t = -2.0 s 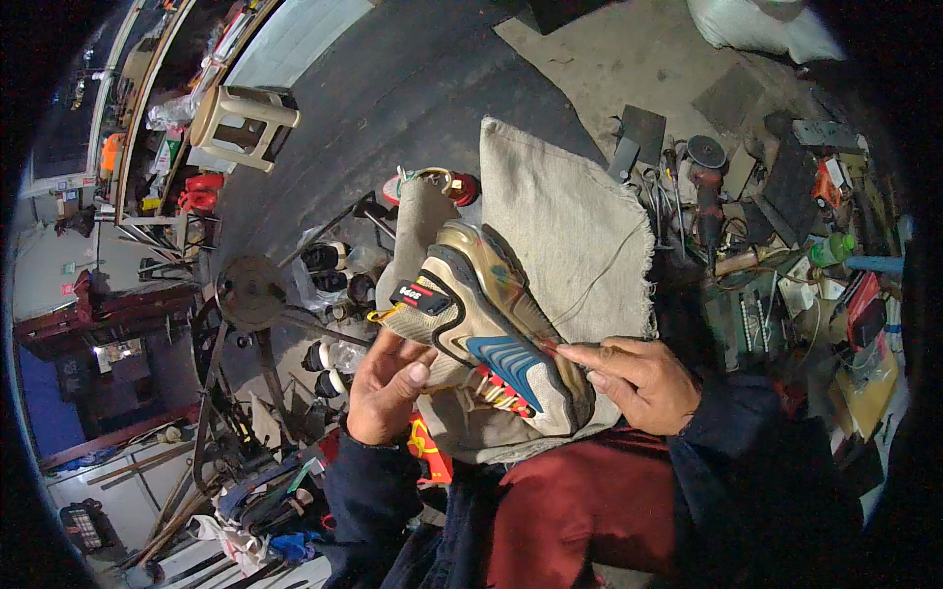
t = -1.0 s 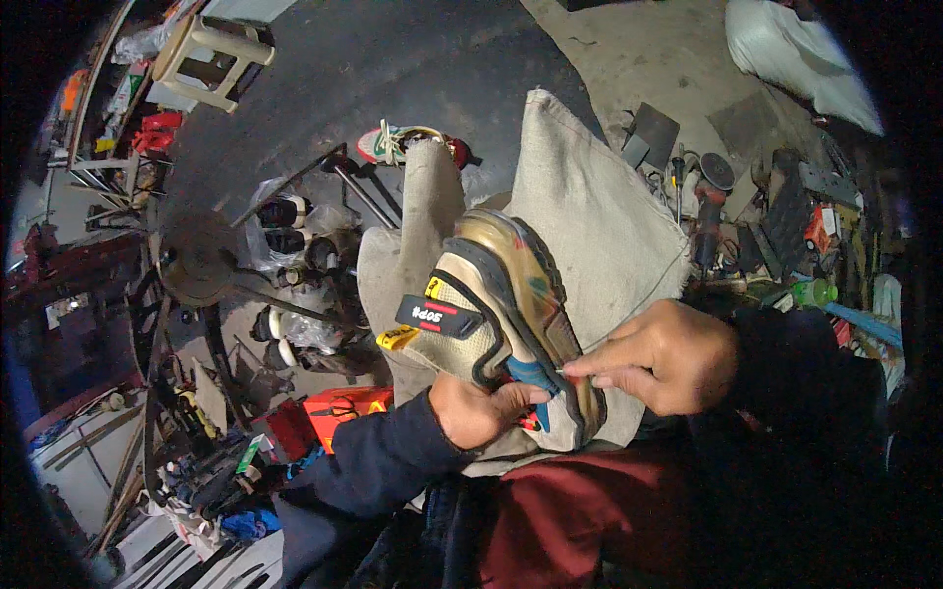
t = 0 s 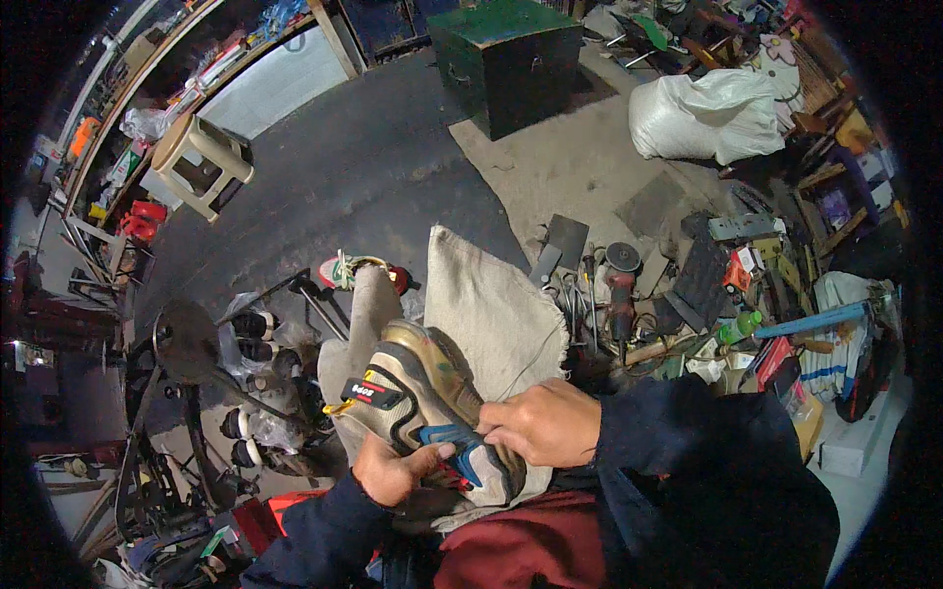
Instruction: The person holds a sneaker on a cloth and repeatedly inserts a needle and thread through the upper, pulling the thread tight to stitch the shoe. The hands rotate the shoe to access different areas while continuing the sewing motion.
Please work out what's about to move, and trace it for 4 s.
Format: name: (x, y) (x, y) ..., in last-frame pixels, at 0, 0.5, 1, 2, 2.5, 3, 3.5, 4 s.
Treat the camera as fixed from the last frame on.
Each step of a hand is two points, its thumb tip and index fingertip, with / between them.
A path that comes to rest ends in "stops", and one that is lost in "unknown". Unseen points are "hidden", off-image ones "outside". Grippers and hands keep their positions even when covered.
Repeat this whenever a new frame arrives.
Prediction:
metal stitching awl: (483, 433) (480, 428) (515, 416) (490, 416) (506, 408) (567, 396) (584, 437) (508, 403)
thin dark sewing thread: hidden hidden hidden hidden hidden (523, 402) (527, 427) (495, 371)
left hand: (451, 448)/(440, 407) (450, 438)/(446, 406) (385, 443)/(391, 429) (445, 446)/(448, 438) (451, 440)/(462, 426) (442, 428)/(448, 418) (436, 403)/(435, 384) (299, 437)/(332, 430)
right hand: (495, 439)/(490, 429) (489, 432)/(486, 422) (495, 432)/(491, 421) (491, 426)/(496, 410) (489, 441)/(508, 401) (551, 418)/(559, 388) (562, 440)/(574, 440) (487, 448)/(504, 407)

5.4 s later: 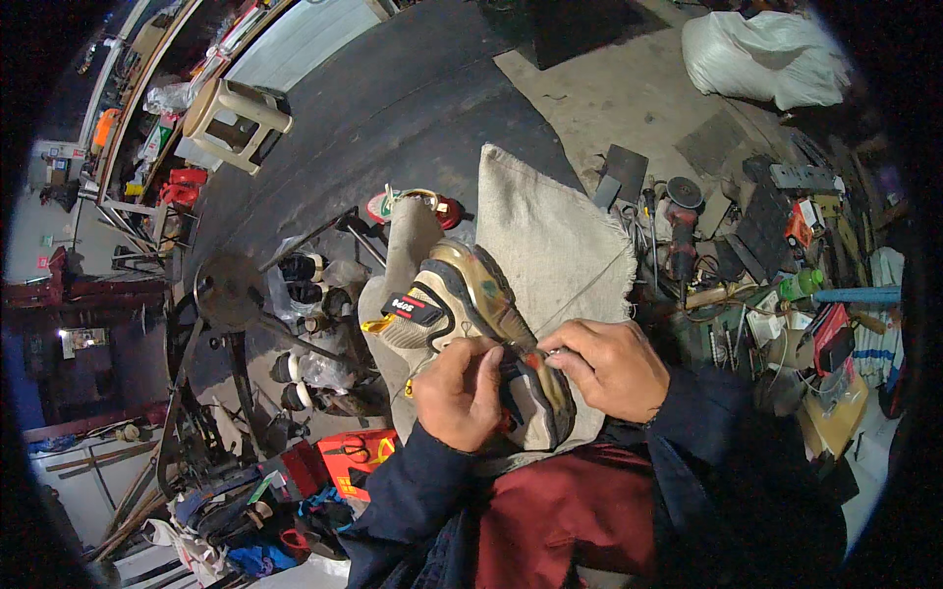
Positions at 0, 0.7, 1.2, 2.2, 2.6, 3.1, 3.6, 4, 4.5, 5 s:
metal stitching awl: (548, 352) (598, 338) (595, 339) (568, 312) (565, 319) (563, 364) (572, 350) (599, 333) (543, 373) (545, 372)
thin dark sewing thread: (578, 299) (571, 317) (344, 376) (599, 255) (328, 367) (350, 384) (589, 318) stops
left hand: (495, 354)/(489, 352) (277, 386)/(305, 383) (238, 367)/(254, 363) (255, 350)/(274, 353) (251, 358)/(266, 362) (268, 364)/(281, 370) (272, 361)/(274, 365) (400, 381)/(406, 341) (486, 409)/(499, 365) (516, 403)/(517, 363)
right hand: (564, 364)/(563, 355) (577, 353)/(582, 338) (575, 352)/(587, 347) (560, 313)/(569, 342) (531, 350)/(554, 334) (526, 394)/(564, 371) (548, 369)/(569, 356) (623, 344)/(595, 308) (583, 401)/(554, 375) (592, 375)/(553, 372)

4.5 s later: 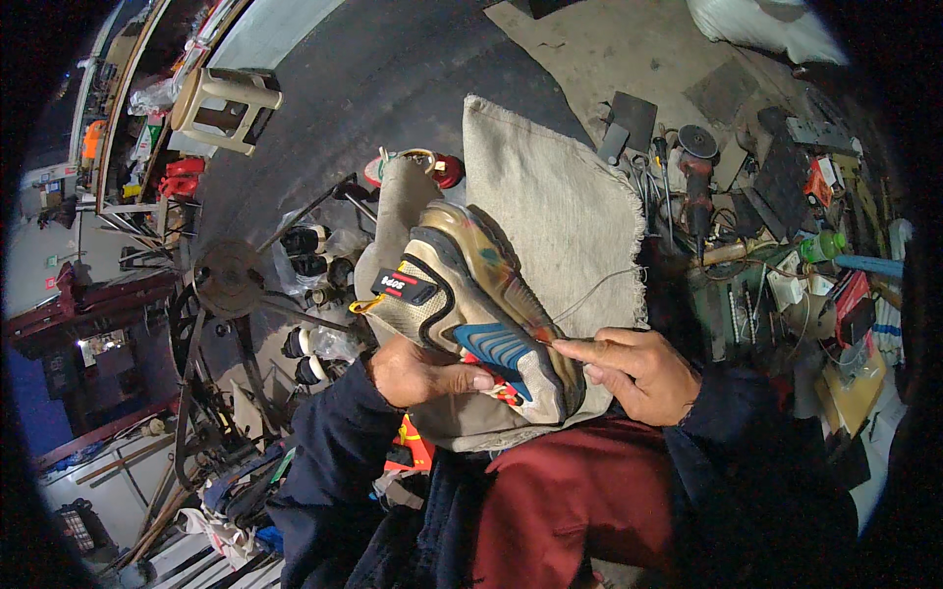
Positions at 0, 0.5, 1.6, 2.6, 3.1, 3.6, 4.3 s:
beige and blue sneaker: (476, 314) (480, 313) (482, 308) (479, 305) (481, 311) (499, 313) (500, 313)
metal stitching awl: (548, 343) (549, 343) (546, 339) (550, 332) (578, 323) (572, 319) (582, 313)
left hand: (487, 384)/(501, 336) (520, 376)/(521, 332) (512, 368)/(516, 315) (373, 337)/(390, 335) (426, 335)/(420, 330) (463, 343)/(437, 319) (470, 342)/(453, 327)
right hand: (593, 373)/(560, 345) (601, 346)/(558, 343) (566, 344)/(556, 336) (568, 336)/(557, 327) (573, 358)/(576, 314) (566, 359)/(579, 306) (582, 351)/(585, 304)

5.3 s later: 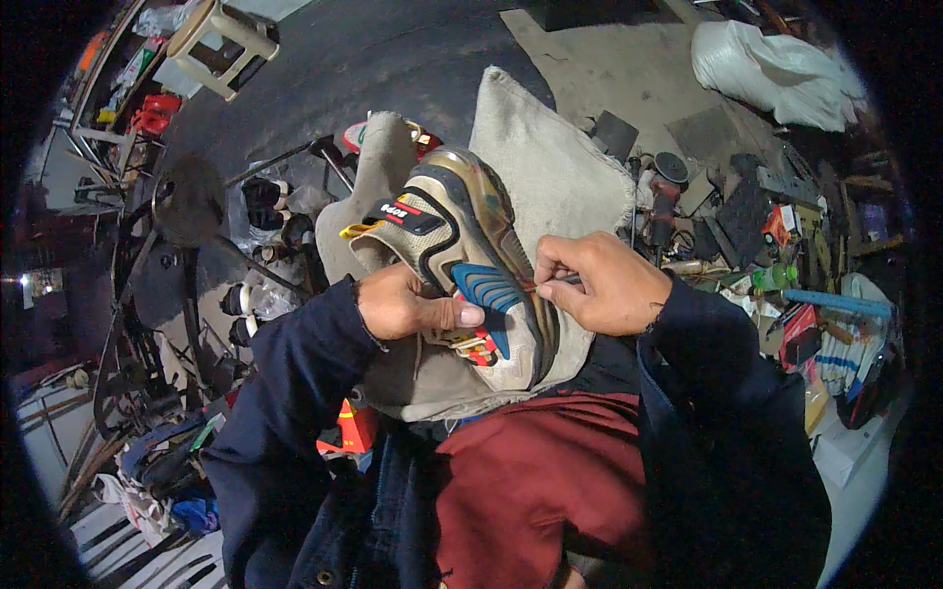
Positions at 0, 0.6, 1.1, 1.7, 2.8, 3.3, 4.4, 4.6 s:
beige and blue sneaker: (466, 265) (467, 265) (466, 265) (432, 213) (434, 221) (433, 214) (435, 202) (430, 204)
metal stitching awl: (560, 280) (551, 279) (624, 284) (644, 209) (550, 235) (547, 235) (600, 248) (653, 162)
thin dark sewing thread: (542, 277) (562, 280) (575, 283) (571, 219) (509, 208) (523, 209) (551, 210) (570, 209)
left hand: (478, 318)/(495, 289) (477, 302)/(490, 287) (473, 295)/(484, 267) (441, 216)/(441, 209) (270, 193)/(295, 235) (254, 219)/(279, 243) (444, 224)/(447, 229) (447, 218)/(448, 224)
right hand: (547, 296)/(553, 280) (530, 313)/(555, 266) (590, 306)/(628, 280) (650, 199)/(638, 224) (513, 275)/(538, 244) (514, 275)/(536, 226) (574, 276)/(586, 268) (690, 143)/(655, 141)

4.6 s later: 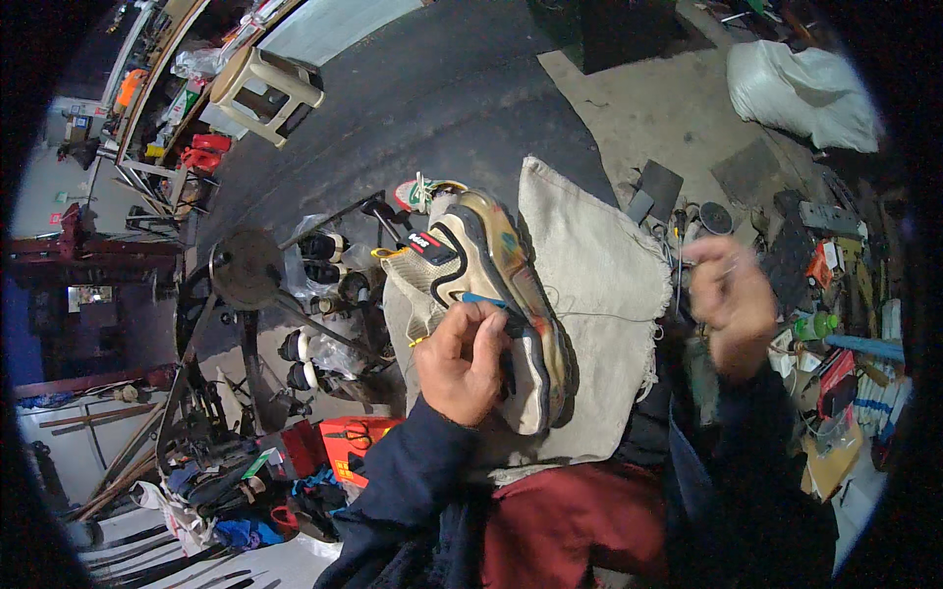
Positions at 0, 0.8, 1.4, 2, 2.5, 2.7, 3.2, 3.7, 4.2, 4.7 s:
metal stitching awl: (690, 262) (573, 334) (655, 283) (563, 336) (556, 326) (555, 331) (616, 292) (580, 327) (576, 360) (576, 368)
thin dark sewing thread: (607, 315) (567, 318) (596, 312) (555, 308) (546, 310) (538, 316) (574, 287) (555, 288) (363, 314) (603, 284)
left hand: (495, 317)/(496, 320) (490, 315)/(495, 319) (492, 312)/(496, 316) (494, 314)/(496, 321) (492, 314)/(495, 320) (492, 314)/(496, 318) (492, 314)/(497, 318) (376, 343)/(390, 327) (351, 317)/(327, 334) (259, 309)/(283, 323)
right hand: (727, 242)/(693, 237) (576, 339)/(582, 324) (672, 288)/(645, 275) (570, 341)/(571, 331) (568, 336)/(568, 331) (567, 345)/(570, 338) (606, 287)/(598, 264) (563, 347)/(573, 355) (539, 361)/(587, 363) (538, 368)/(587, 372)

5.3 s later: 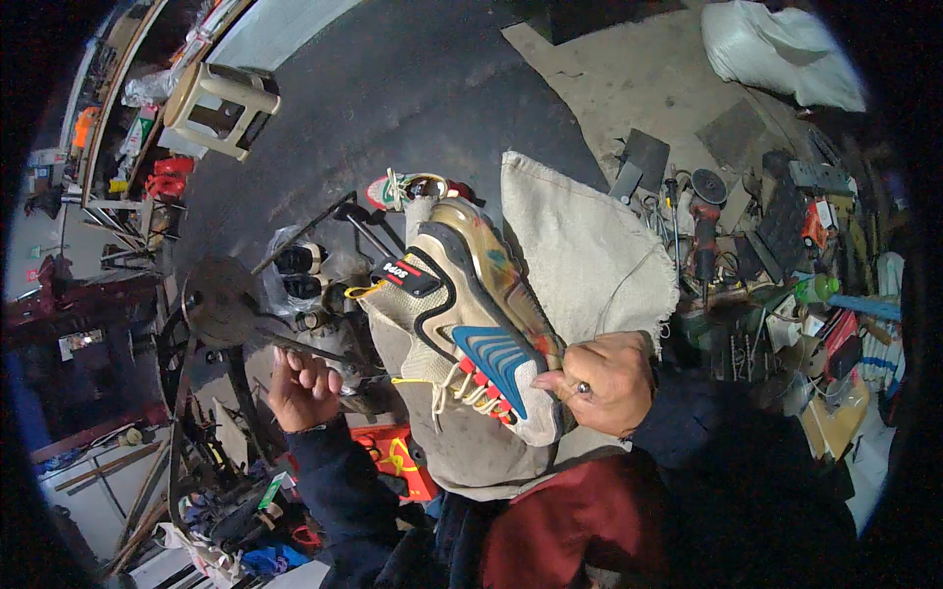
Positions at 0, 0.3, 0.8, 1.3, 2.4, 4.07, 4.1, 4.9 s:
metal stitching awl: (582, 387) (584, 376) (609, 345) (565, 366) (561, 365) (571, 359) (571, 360) (562, 353)
thin dark sewing thread: (368, 377) (580, 315) stops
left hand: (268, 352)/(290, 365) (230, 364)/(248, 366) (388, 368)/(382, 311) (482, 399)/(496, 347) (535, 381)/(532, 342) (517, 379)/(517, 344) (508, 380)/(508, 343) (436, 377)/(440, 355)
right hand: (541, 384)/(579, 381) (545, 383)/(591, 382) (628, 356)/(605, 318) (600, 400)/(572, 366) (606, 376)/(571, 365) (586, 370)/(579, 365) (586, 368)/(578, 363) (574, 364)/(571, 353)

